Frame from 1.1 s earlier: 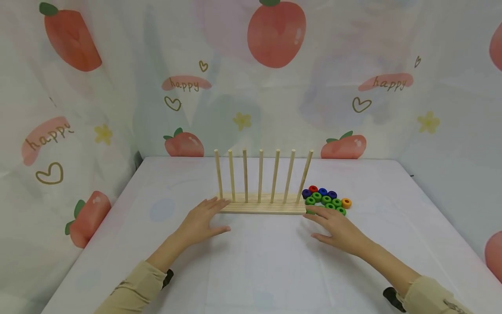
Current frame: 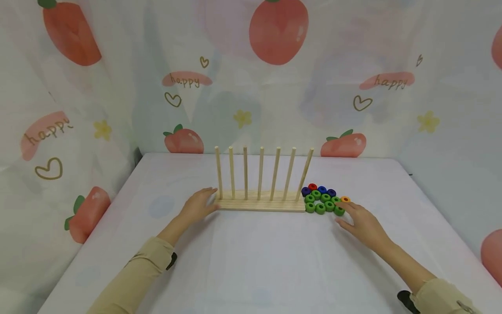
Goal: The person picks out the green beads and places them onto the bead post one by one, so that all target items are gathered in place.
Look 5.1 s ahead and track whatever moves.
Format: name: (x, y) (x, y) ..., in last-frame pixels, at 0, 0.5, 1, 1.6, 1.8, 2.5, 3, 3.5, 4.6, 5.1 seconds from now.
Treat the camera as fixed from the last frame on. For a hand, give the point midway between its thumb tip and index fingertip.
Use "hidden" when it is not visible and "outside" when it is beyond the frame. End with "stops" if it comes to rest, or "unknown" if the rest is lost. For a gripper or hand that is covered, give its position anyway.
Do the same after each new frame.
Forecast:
green wooden bead: (339, 210) (339, 210) (339, 210) (339, 210) (340, 209) (341, 209) (342, 210) (347, 210) (328, 203) (312, 199)
right hand: (344, 212) (348, 207) (348, 209) (350, 210) (349, 211) (349, 211) (350, 210) (353, 209) (334, 204) (322, 199)

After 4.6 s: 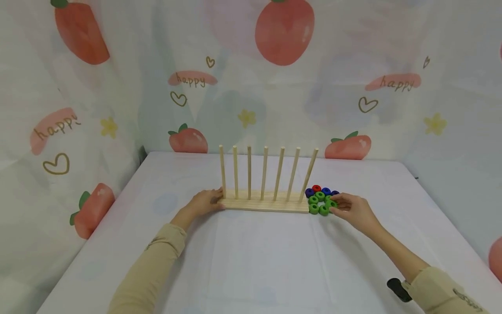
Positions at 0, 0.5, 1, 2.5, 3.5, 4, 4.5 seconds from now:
green wooden bead: (332, 204) (316, 200) (305, 196) (255, 171) (237, 144) stops
right hand: (338, 205) (326, 200) (313, 196) (263, 174) (246, 145) (244, 139) (244, 142)

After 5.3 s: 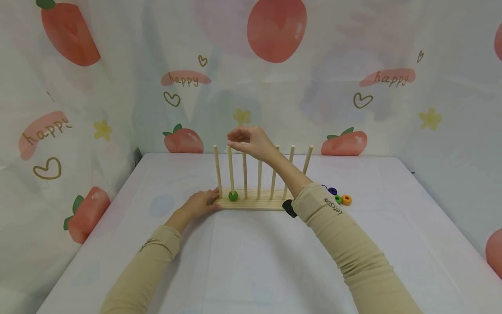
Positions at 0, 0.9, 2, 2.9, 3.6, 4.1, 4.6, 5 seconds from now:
right hand: (238, 141) (239, 140) (267, 143) (300, 158) (325, 168) (344, 175) (352, 183) (352, 188)

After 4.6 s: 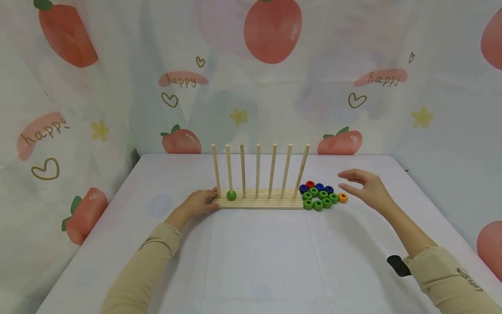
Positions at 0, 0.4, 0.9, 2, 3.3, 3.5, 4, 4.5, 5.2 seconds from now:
green wooden bead: (333, 198) (333, 198) (333, 198) (333, 197) (334, 196) (335, 195) (332, 192) (325, 193) (309, 194)
right hand: (347, 180) (348, 185) (345, 189) (343, 196) (343, 197) (343, 196) (342, 193) (334, 193) (319, 196)

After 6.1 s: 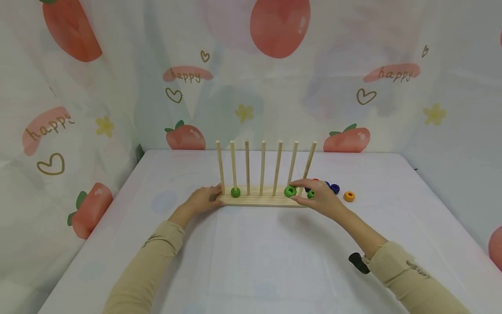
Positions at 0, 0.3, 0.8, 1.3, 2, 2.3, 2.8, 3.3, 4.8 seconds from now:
green wooden bead: (290, 191) (284, 190) (275, 188) (267, 179) (254, 168) (246, 157) (239, 145) (235, 133) (231, 139)
right hand: (300, 192) (294, 191) (285, 189) (276, 181) (264, 169) (256, 159) (249, 146) (244, 135) (240, 141)

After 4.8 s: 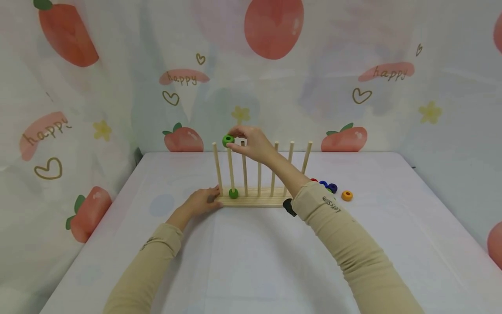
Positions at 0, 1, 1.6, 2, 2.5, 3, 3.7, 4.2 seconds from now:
green wooden bead: (228, 140) (233, 189) stops
right hand: (236, 142) (236, 141) (239, 141) (251, 148) (278, 169) (302, 182) (337, 186) (341, 192)

